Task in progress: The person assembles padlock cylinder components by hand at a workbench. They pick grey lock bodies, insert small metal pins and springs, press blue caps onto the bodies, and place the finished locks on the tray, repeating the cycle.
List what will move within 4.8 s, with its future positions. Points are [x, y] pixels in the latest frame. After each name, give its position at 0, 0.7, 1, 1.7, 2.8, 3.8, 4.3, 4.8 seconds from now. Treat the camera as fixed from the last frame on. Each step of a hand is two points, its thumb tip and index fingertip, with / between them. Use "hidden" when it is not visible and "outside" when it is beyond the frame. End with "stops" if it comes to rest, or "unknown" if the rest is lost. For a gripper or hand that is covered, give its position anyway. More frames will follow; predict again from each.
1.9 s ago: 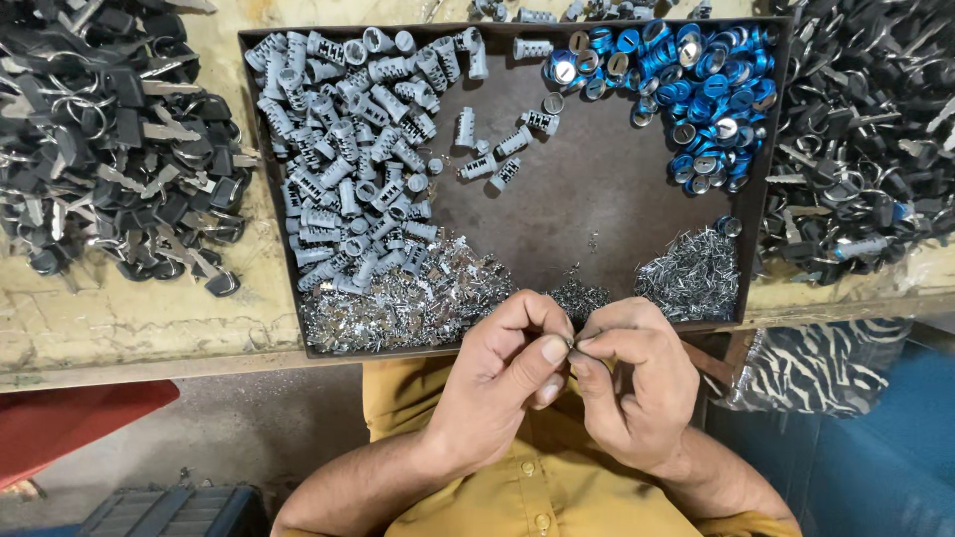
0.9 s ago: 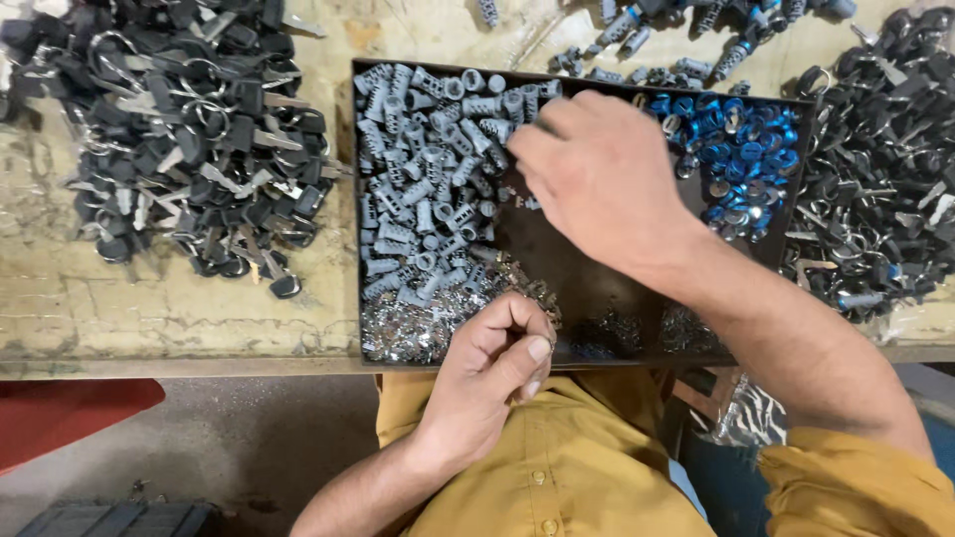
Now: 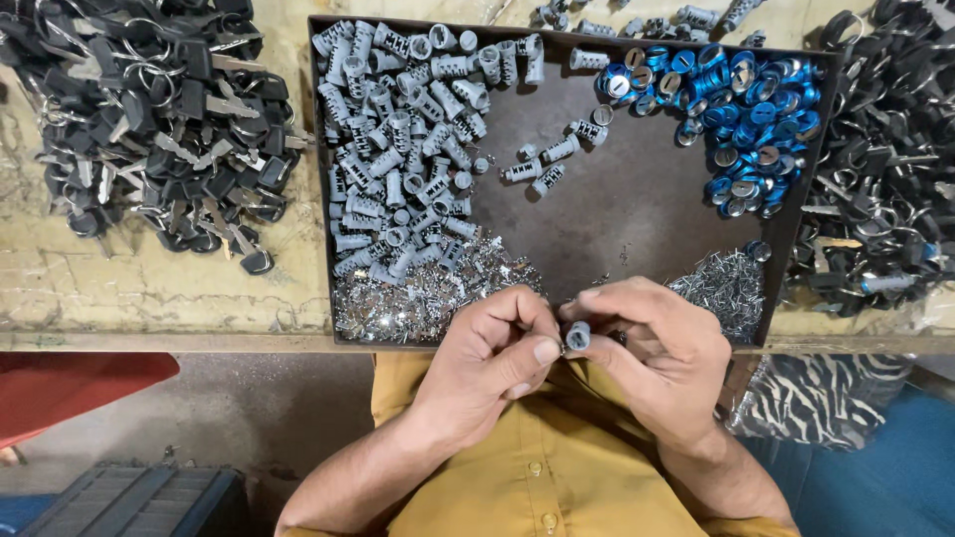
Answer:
grey lock cylinder body: [577, 337] [565, 363] [565, 352] hidden [567, 350] [555, 326] [549, 321] [536, 324]
blue lock cap: hidden hidden hidden [634, 220] [579, 342] [559, 324] [552, 318] [540, 323]
left hand: [550, 345]/[541, 348] [560, 360]/[533, 356] [558, 377]/[570, 346] [522, 355]/[524, 343] [573, 360]/[560, 353] [564, 328]/[553, 306] [557, 322]/[549, 306] [544, 325]/[540, 307]
right hand: [582, 340]/[591, 301] [575, 354]/[581, 340] [556, 361]/[590, 343] [654, 230]/[656, 216] [587, 361]/[581, 332] [630, 111]/[623, 86] [648, 158]/[646, 111] outside

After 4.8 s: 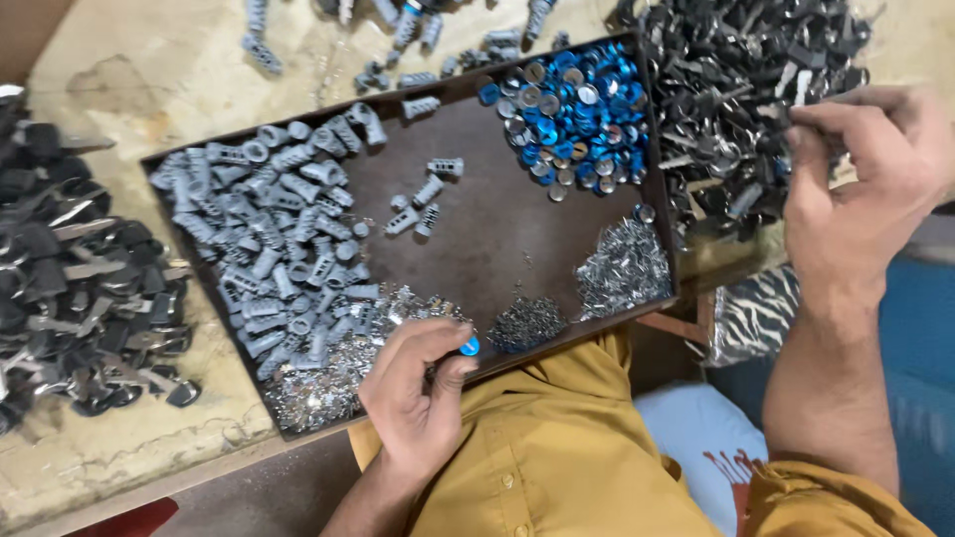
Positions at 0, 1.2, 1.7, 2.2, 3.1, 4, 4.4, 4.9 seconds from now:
grey lock cylinder body: [467, 348] [456, 339] [465, 342] [480, 357] [452, 232] stops
blue lock cap: [470, 346] [459, 336] [468, 338] [484, 355] [454, 218] stops
bunch of black-headed keys on a ring: hidden [763, 153] [688, 298] [543, 348] [475, 193] stops
left hand: [472, 347]/[461, 333] [462, 337]/[447, 327] [465, 344]/[466, 328] [486, 355]/[483, 339] [390, 363]/[377, 356] [485, 406]/[483, 400] [467, 388]/[463, 388] [457, 372]/[457, 372]
right hand: [808, 159]/[805, 134] [766, 161]/[765, 141] [730, 275]/[699, 284] [518, 340]/[535, 331] [465, 320]/[439, 285] [495, 407]/[496, 395] [545, 279]/[542, 256] [565, 260]/[547, 248]

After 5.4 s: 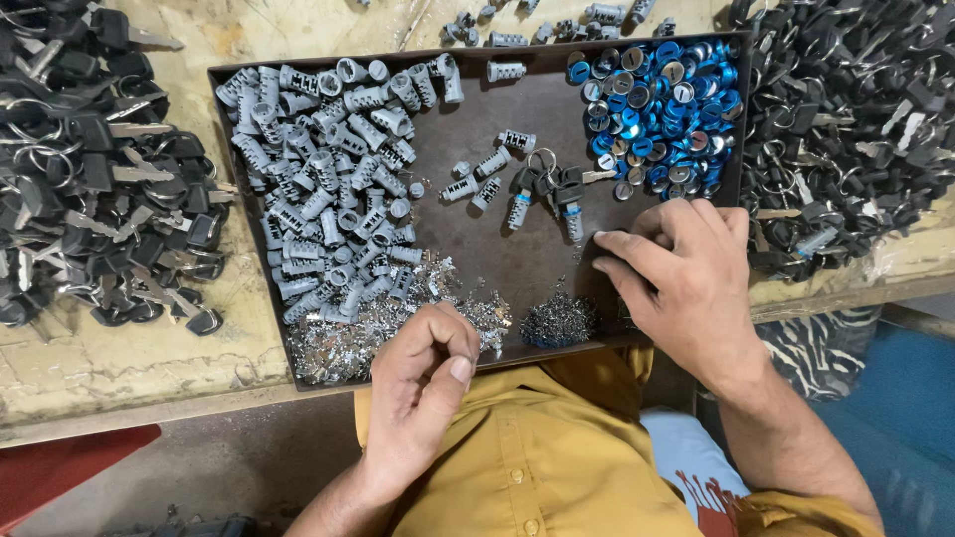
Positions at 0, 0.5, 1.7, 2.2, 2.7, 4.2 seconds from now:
left hand: [466, 366]/[459, 368] [530, 362]/[526, 361] [540, 353]/[531, 355] [521, 349]/[518, 348] [533, 366]/[525, 368] [562, 349]/[561, 352]
right hand: [602, 264]/[601, 240] [589, 339]/[587, 333] [553, 345]/[558, 342] [684, 302]/[686, 293] [696, 293]/[691, 300] [579, 354]/[596, 343]

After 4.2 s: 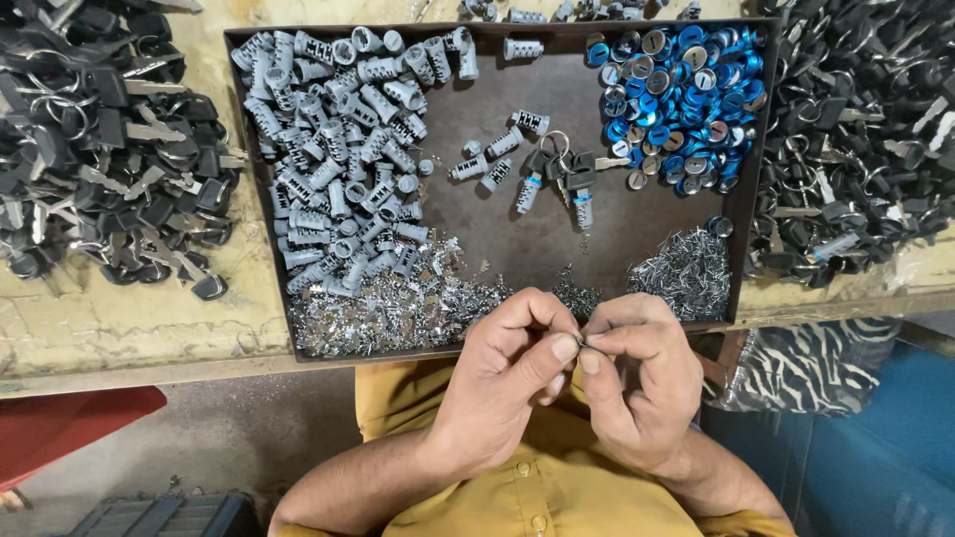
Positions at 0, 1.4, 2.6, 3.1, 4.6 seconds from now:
grey lock cylinder body: [504, 143] [504, 143] [504, 143] [562, 214] [557, 332]
left hand: [568, 340]/[567, 344] [635, 348]/[631, 345] [527, 323]/[527, 328] [511, 331]/[501, 336] [526, 347]/[522, 346]
right hand: [585, 347]/[604, 337] [650, 351]/[672, 349] [622, 227]/[626, 202] [580, 219]/[566, 181] [568, 332]/[565, 302]

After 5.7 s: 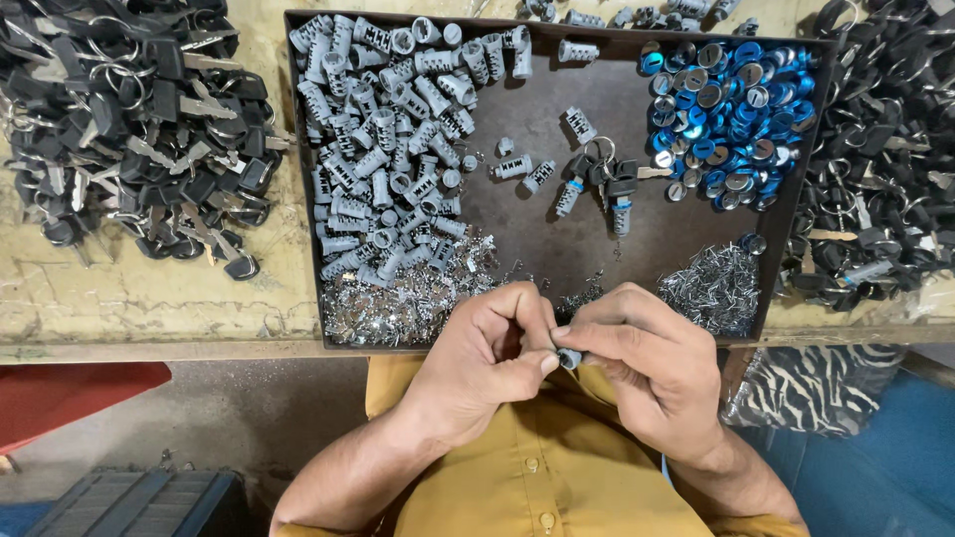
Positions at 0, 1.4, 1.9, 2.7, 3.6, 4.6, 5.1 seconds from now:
grey lock cylinder body: [569, 357] [567, 341] [572, 349] [573, 348] [533, 317] [525, 331] [536, 340]
blue lock cap: hidden [587, 332] [590, 344] [581, 345] [537, 313] [530, 330] [541, 339]
bunch of black-headed keys on a ring: [604, 169] [604, 169] [604, 169] [604, 169] [615, 155] [604, 338] [592, 349]
left hand: [554, 370]/[530, 354] [563, 356]/[558, 347] [575, 363]/[558, 356] [575, 360]/[558, 345] [534, 319]/[539, 300] [517, 331]/[528, 309] [526, 336]/[542, 316]
right hand: [587, 349]/[568, 329] [612, 332]/[603, 306] [598, 357]/[593, 331] [593, 352]/[584, 330] [607, 196]/[600, 171] [600, 347]/[618, 335] [579, 350]/[604, 340]

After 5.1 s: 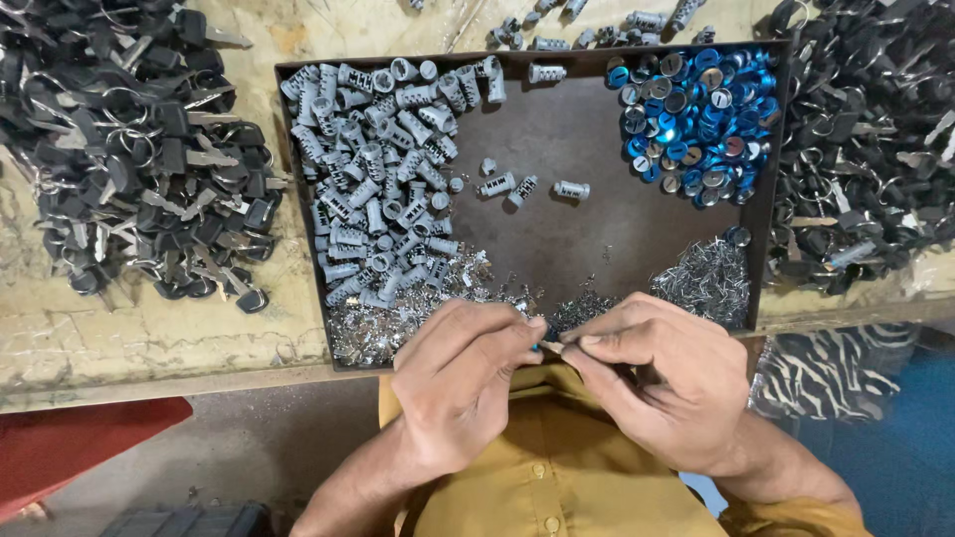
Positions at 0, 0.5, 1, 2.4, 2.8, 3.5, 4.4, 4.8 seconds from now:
grey lock cylinder body: [531, 348] [528, 348] [502, 333] hidden hidden hidden hidden hidden
blue lock cap: [536, 346] [525, 342] [514, 339] hidden hidden hidden hidden hidden
bunch of black-headed keys on a ring: [585, 352] [569, 338] [575, 327] [596, 180] [593, 118] stops
left hand: [522, 344]/[534, 325] [538, 342]/[535, 325] [509, 335]/[517, 320] [498, 334]/[455, 283] [464, 335]/[448, 323] [544, 396]/[540, 385] [521, 369]/[509, 367] [565, 365]/[558, 368]
right hand: [575, 354]/[596, 343] [562, 334]/[538, 281] [556, 355]/[531, 313] [537, 193]/[539, 132] [581, 304]/[560, 295] [571, 404]/[565, 393] [634, 238]/[639, 222] [602, 369]/[599, 363]

